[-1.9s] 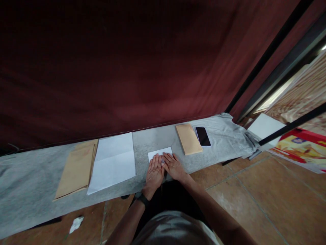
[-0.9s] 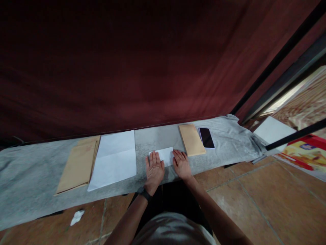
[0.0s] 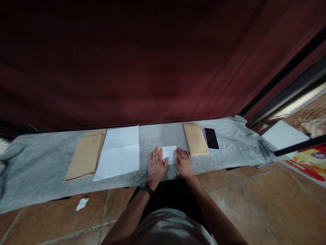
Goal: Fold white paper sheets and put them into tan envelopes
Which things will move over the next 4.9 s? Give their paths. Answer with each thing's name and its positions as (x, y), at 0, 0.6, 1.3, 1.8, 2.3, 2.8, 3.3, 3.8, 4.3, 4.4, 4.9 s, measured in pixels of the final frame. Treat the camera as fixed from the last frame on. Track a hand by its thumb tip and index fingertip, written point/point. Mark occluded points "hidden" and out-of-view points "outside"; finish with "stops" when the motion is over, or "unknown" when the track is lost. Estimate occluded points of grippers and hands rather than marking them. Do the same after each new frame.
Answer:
folded white paper sheet: (166, 155) (164, 155) (164, 156) (166, 156) (166, 155) (165, 155) (166, 155) (166, 155) (165, 157) (164, 158) (173, 145)
right hand: (177, 158)/(175, 150) (171, 157)/(172, 148) (172, 157)/(173, 148) (176, 172)/(177, 161) (177, 174)/(176, 164) (176, 174)/(176, 163) (174, 175)/(175, 164) (174, 173)/(174, 163) (173, 170)/(174, 161) (171, 170)/(174, 160) (175, 154)/(170, 155)

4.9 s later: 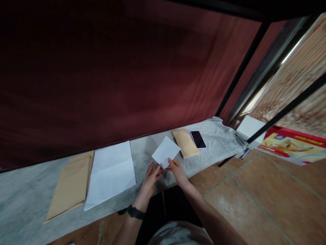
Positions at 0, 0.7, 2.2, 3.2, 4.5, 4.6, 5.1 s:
folded white paper sheet: (166, 152) (163, 160) stops
left hand: (158, 166)/(156, 162) (153, 170)/(151, 161) (161, 167)/(160, 159) (163, 175)/(162, 165) (163, 169)/(161, 159) (164, 171)/(163, 161) unknown
right hand: (169, 159)/(164, 162) (175, 160)/(174, 154) (165, 163)/(165, 155) (163, 165)/(160, 158) (165, 162)/(166, 154) stops

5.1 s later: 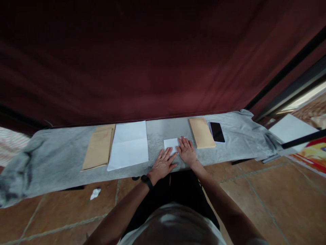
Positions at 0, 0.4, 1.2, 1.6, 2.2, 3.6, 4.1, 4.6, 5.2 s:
tan envelope: (98, 148) (98, 148) (98, 148) (98, 148) (98, 148) (98, 148) (97, 148) (79, 160) (151, 155)
right hand: (178, 148)/(179, 139) (179, 160)/(178, 151) (180, 160)/(180, 150) (180, 159)/(180, 150) (175, 149)/(174, 143) (178, 148)/(181, 140) (179, 148)/(181, 140) (179, 149)/(181, 140) (168, 156)/(165, 155)

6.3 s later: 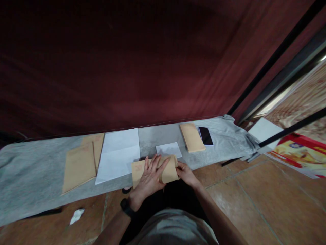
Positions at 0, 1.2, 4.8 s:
left hand: (163, 182)/(167, 160) (167, 185)/(177, 165) (155, 180)/(161, 161)
right hand: (172, 169)/(169, 170) (175, 167)/(173, 164) (171, 168)/(168, 167)

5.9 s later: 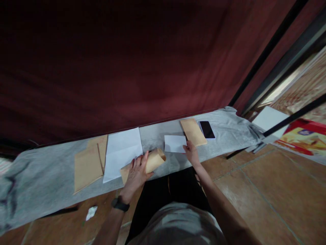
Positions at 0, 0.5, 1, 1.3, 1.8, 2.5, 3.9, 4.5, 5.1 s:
folded white paper sheet: (175, 144) (174, 157) (174, 156) (175, 153) (178, 153) (184, 150) hidden hidden hidden
tan envelope: (144, 166) (144, 167) (147, 165) (155, 162) (158, 160) (166, 144) (162, 144) stops
left hand: (150, 171)/(147, 153) (150, 173)/(148, 154) (155, 171)/(154, 152) (162, 169)/(161, 150) (164, 169)/(165, 150) (165, 160)/(155, 149) (157, 157)/(158, 150) (167, 137)/(168, 131) (169, 152)/(171, 144)
right hand: (183, 146)/(183, 145) (185, 154)/(184, 156) (182, 156)/(183, 161) (175, 157)/(173, 160) (178, 158)/(177, 158) (180, 154)/(180, 152) (174, 159)/(169, 154) stops

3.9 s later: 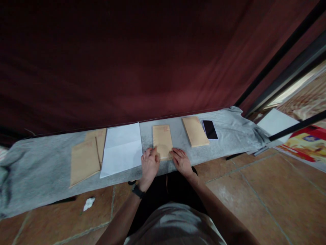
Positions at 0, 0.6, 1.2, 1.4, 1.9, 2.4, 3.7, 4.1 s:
left hand: (157, 155)/(158, 147) (168, 135)/(170, 128) (169, 151)/(172, 142) (169, 158)/(172, 148) (166, 171)/(168, 159) (166, 172)/(167, 159) (161, 165)/(164, 158) (159, 160)/(162, 158)
right hand: (174, 158)/(169, 153) (172, 157)/(168, 152) (172, 158)/(169, 153) (173, 158)/(169, 153) (174, 158)/(169, 153) (166, 146)/(161, 141) (170, 162)/(166, 156) (170, 158)/(167, 157)

